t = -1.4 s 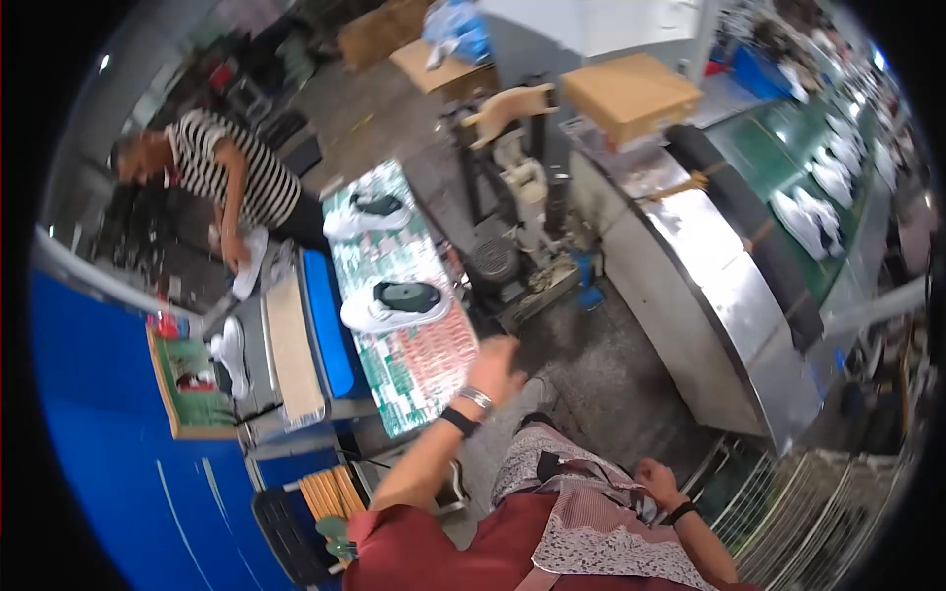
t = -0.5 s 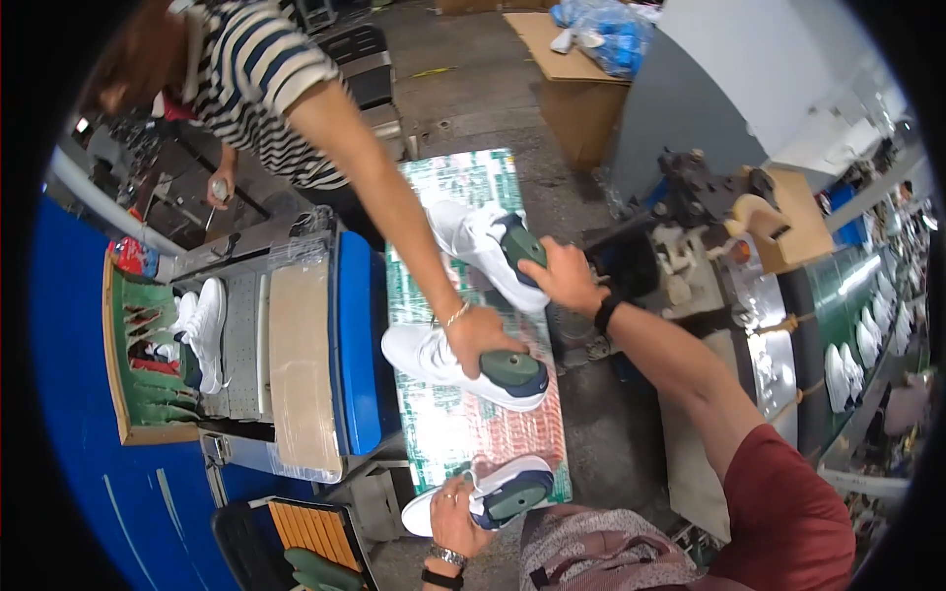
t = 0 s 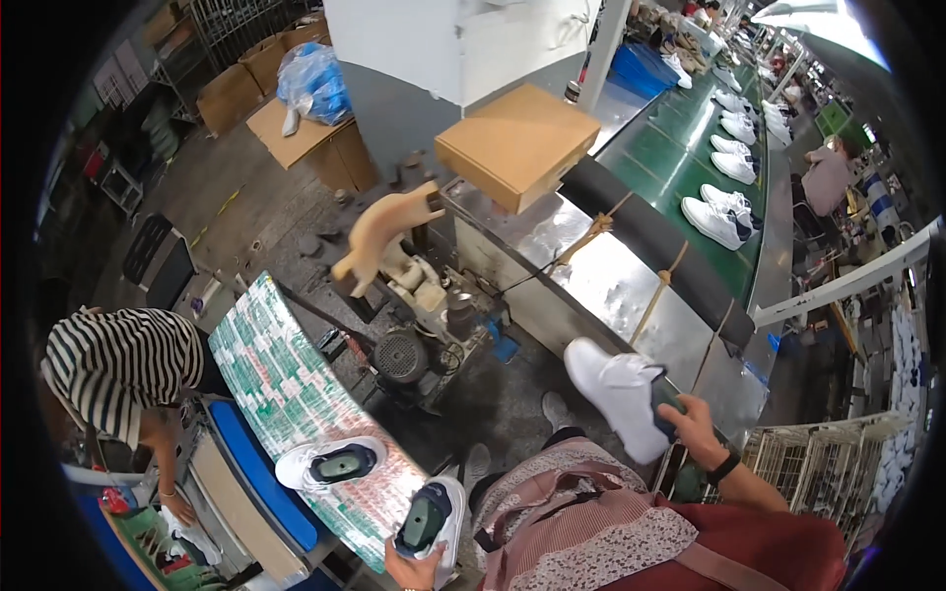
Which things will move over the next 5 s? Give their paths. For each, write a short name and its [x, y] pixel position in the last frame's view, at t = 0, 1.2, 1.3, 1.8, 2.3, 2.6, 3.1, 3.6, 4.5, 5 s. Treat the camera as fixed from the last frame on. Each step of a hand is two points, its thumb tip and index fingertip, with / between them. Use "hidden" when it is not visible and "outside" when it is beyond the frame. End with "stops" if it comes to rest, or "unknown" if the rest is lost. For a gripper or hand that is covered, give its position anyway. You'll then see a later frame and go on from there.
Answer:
white sneaker: [436, 529] [510, 311] [503, 303] [515, 323] [521, 325] [520, 328] [507, 315] [518, 320] [501, 326] [519, 432]
white sneaker: [621, 396] [678, 411] stops
green shoe last: [423, 522] hidden hidden hidden hidden hidden hidden hidden hidden [453, 364]
green shoe last: [668, 406] [688, 346] stops
left hand: [444, 542]/[406, 529] [457, 318]/[486, 278] [459, 314]/[495, 286] [487, 353]/[522, 312] [489, 357]/[514, 315] [506, 360]/[529, 324] [552, 357]/[553, 330] [542, 357]/[538, 337] [520, 356]/[498, 374] [525, 480]/[488, 470]
right hand: [659, 407]/[665, 412] [459, 316]/[448, 224] [446, 306]/[443, 222] [478, 336]/[466, 245] [485, 339]/[485, 247] [485, 338]/[484, 246] [517, 223]/[509, 194] [449, 282]/[458, 258] [450, 255]/[432, 249] [474, 323]/[481, 325]

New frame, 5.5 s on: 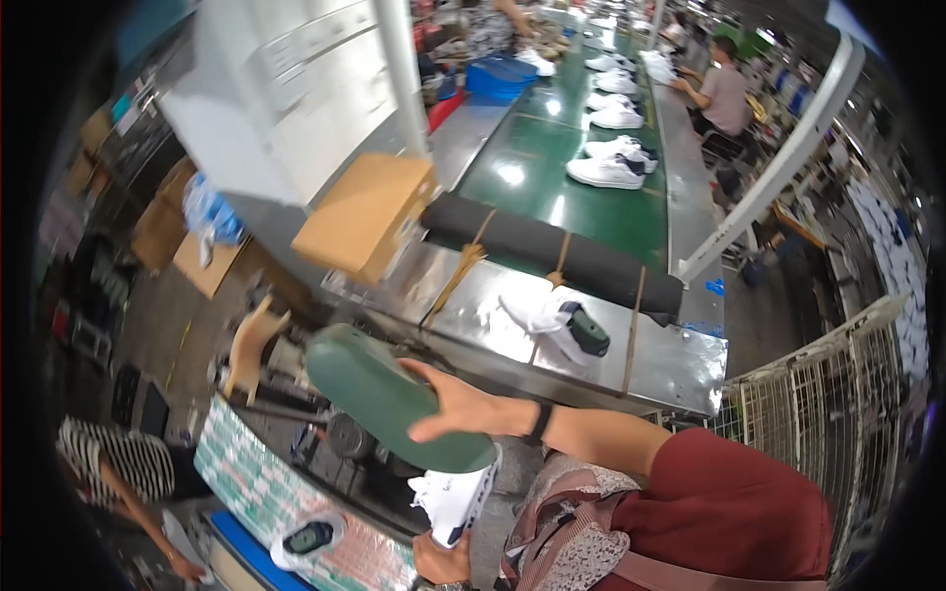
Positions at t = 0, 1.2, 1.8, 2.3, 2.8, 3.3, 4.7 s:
white sneaker: [455, 495] [468, 273] stops
white sneaker: [554, 319] [566, 362] [378, 374] [363, 370] [375, 364] [361, 376] [413, 452]
green shoe last: [396, 399] hidden hidden [670, 340] stops
green shoe last: [585, 331] [585, 325] hidden hidden hidden hidden [335, 380]
left hand: [467, 528]/[434, 529] [547, 394]/[514, 352] [425, 386]/[387, 396] [378, 391]/[391, 382] [406, 410]/[371, 419] [395, 404]/[375, 425] [448, 504]/[406, 506]
right hand: [419, 429]/[408, 362] [597, 335]/[580, 333] [329, 352]/[331, 310] [301, 371]/[316, 317] [314, 362]/[339, 353] [317, 357]/[328, 350] [346, 381]/[368, 370]

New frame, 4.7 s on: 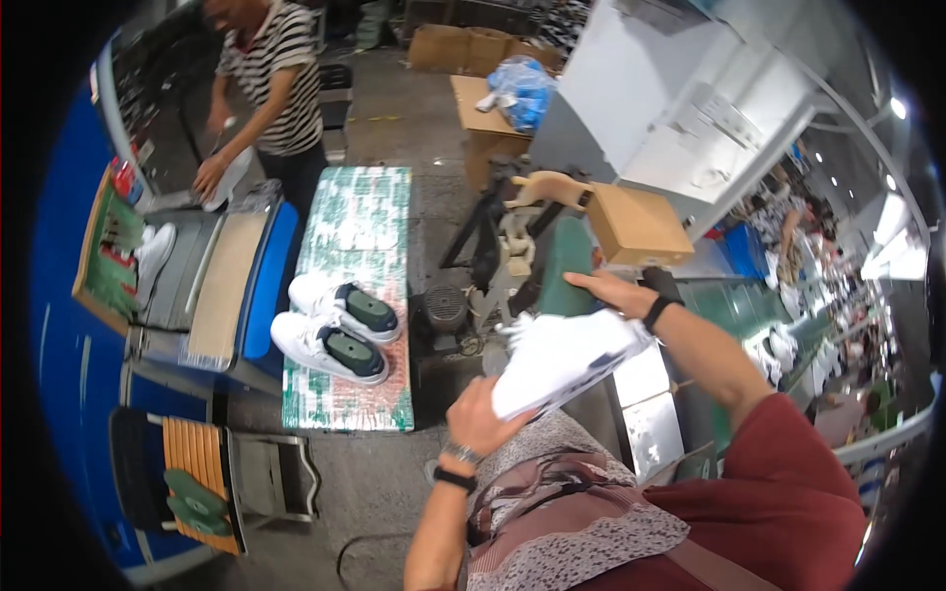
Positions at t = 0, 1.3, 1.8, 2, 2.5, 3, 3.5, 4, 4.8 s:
white sneaker: [656, 323] [656, 323] [621, 335] [679, 351] [746, 418] [737, 425] [737, 425] [737, 425] hidden
white sneaker: [565, 359] [643, 293] [616, 303] [692, 324] [727, 435] [727, 441] [727, 441] [727, 441] hidden
green shoe last: [695, 467] [695, 467] [695, 467] [695, 467] [695, 467] [667, 499] [667, 495] [670, 491] [674, 469]
green shoe last: [566, 269] [639, 453] [623, 455] [598, 486] [557, 531] [570, 557] [585, 559] [589, 543] [553, 539]
left hand: [536, 412]/[505, 382] [629, 311]/[632, 291] [636, 305]/[645, 301] [698, 328]/[703, 325] [711, 434]/[730, 441] [674, 464]/[689, 475] [673, 477]/[693, 477] [680, 474]/[695, 479] [688, 450]/[700, 457]
right hand: [571, 279]/[575, 292] [634, 456]/[657, 456] [618, 453]/[626, 469] [609, 473]/[598, 495] [574, 531]/[553, 535] [577, 566]/[568, 557] [591, 575]/[586, 576] [596, 551]/[580, 556] [533, 527]/[523, 538]

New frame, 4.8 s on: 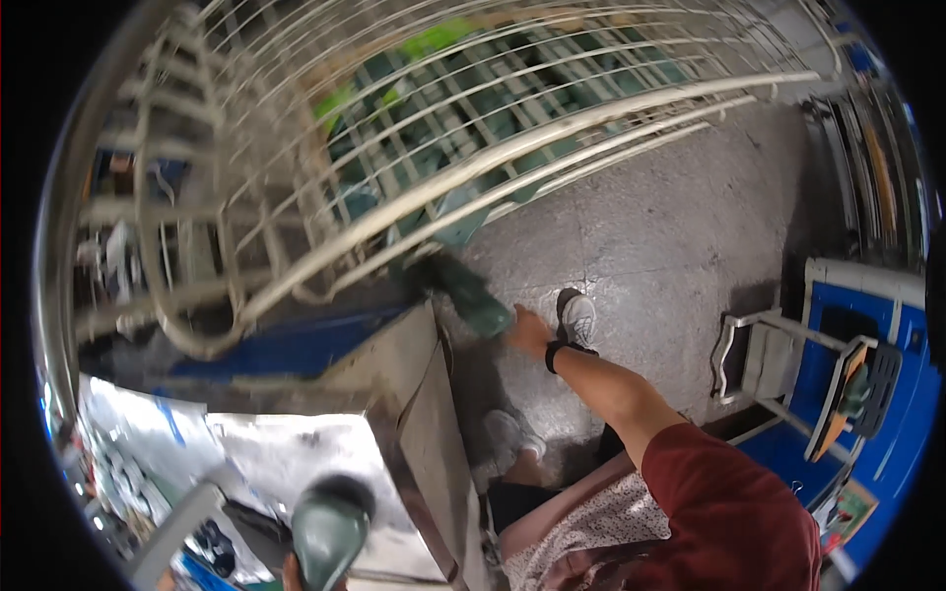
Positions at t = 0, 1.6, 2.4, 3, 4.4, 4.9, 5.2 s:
green shoe last: [330, 535] hidden [619, 416] [778, 241] hidden hidden hidden
green shoe last: [466, 295] [575, 280] [657, 114] hidden hidden hidden hidden
left hand: [332, 581]/[293, 561] [315, 469]/[306, 450] [589, 494]/[515, 459] [730, 277]/[716, 243] unknown
right hand: [509, 336]/[517, 308] [569, 285]/[568, 301] [654, 141]/[653, 142] [786, 240]/[753, 230] [698, 173]/[693, 182] unknown

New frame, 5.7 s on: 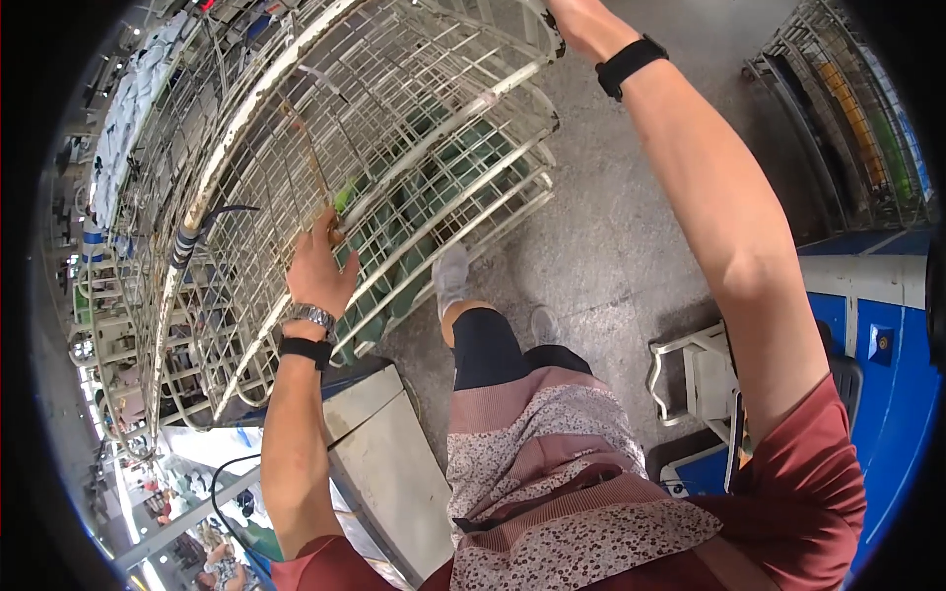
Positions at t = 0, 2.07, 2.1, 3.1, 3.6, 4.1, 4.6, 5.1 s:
white sneaker: hidden outside outside [629, 568] outside outside outside outside
white sneaker: hidden outside outside outside [361, 581] [361, 571] stops
green shoe last: hidden outside outside [629, 579] outside outside hidden hidden
green shoe last: hidden outside outside outside [351, 577] [350, 569] stops
left hand: [349, 255]/[330, 212] [582, 557]/[577, 578] [591, 567]/[589, 589] [636, 546]/[667, 551] outside outside outside outside
right hand: outside [410, 369]/[383, 375] [418, 419]/[395, 425] outside/[469, 587] [363, 577]/[348, 581] outside outside outside

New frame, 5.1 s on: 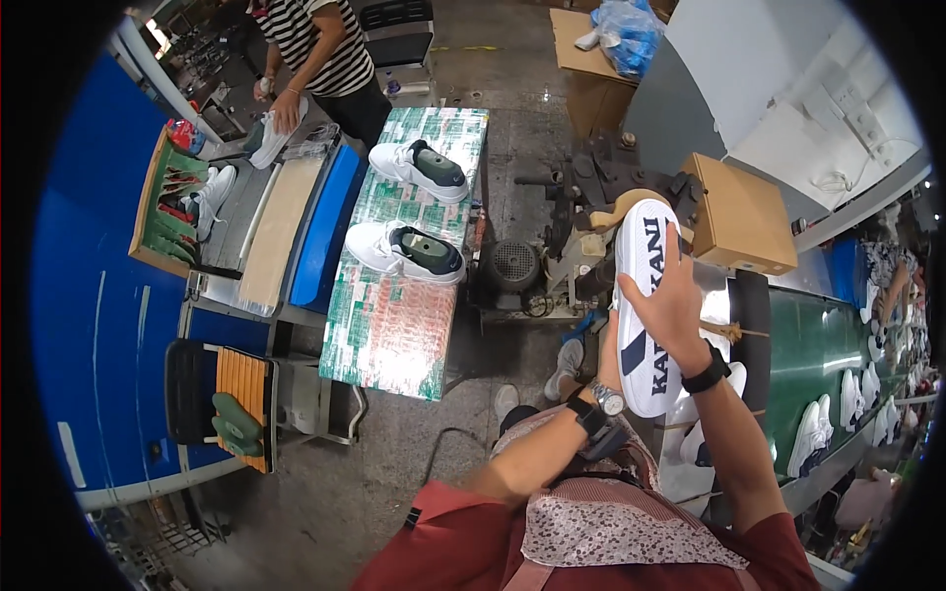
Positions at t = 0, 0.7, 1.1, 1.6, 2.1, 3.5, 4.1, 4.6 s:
white sneaker: [649, 307] [657, 311] [657, 338] [652, 308] [650, 295] [634, 384] [722, 358] [735, 366]
white sneaker: [712, 421] [712, 421] [712, 421] [712, 421] [712, 421] [712, 421] [712, 421] [725, 477]
green shoe last: hidden hidden hidden hidden hidden [733, 409] [713, 512] hidden
green shoe last: [721, 444] [721, 444] [721, 444] [721, 444] [721, 444] [721, 444] [721, 444] [760, 471]
left hand: [614, 314]/[661, 319] [603, 318]/[645, 312] [629, 337]/[665, 342] [635, 334]/[669, 340] [640, 340]/[619, 338] [569, 412]/[560, 381] [658, 387]/[684, 371] [697, 468]/[737, 421]
right hand: [631, 284]/[679, 227] [627, 299]/[699, 246] [649, 286]/[704, 246] [689, 205]/[688, 215] [668, 195]/[649, 179] [702, 436]/[756, 419] [692, 465]/[724, 461] [761, 483]/[749, 474]

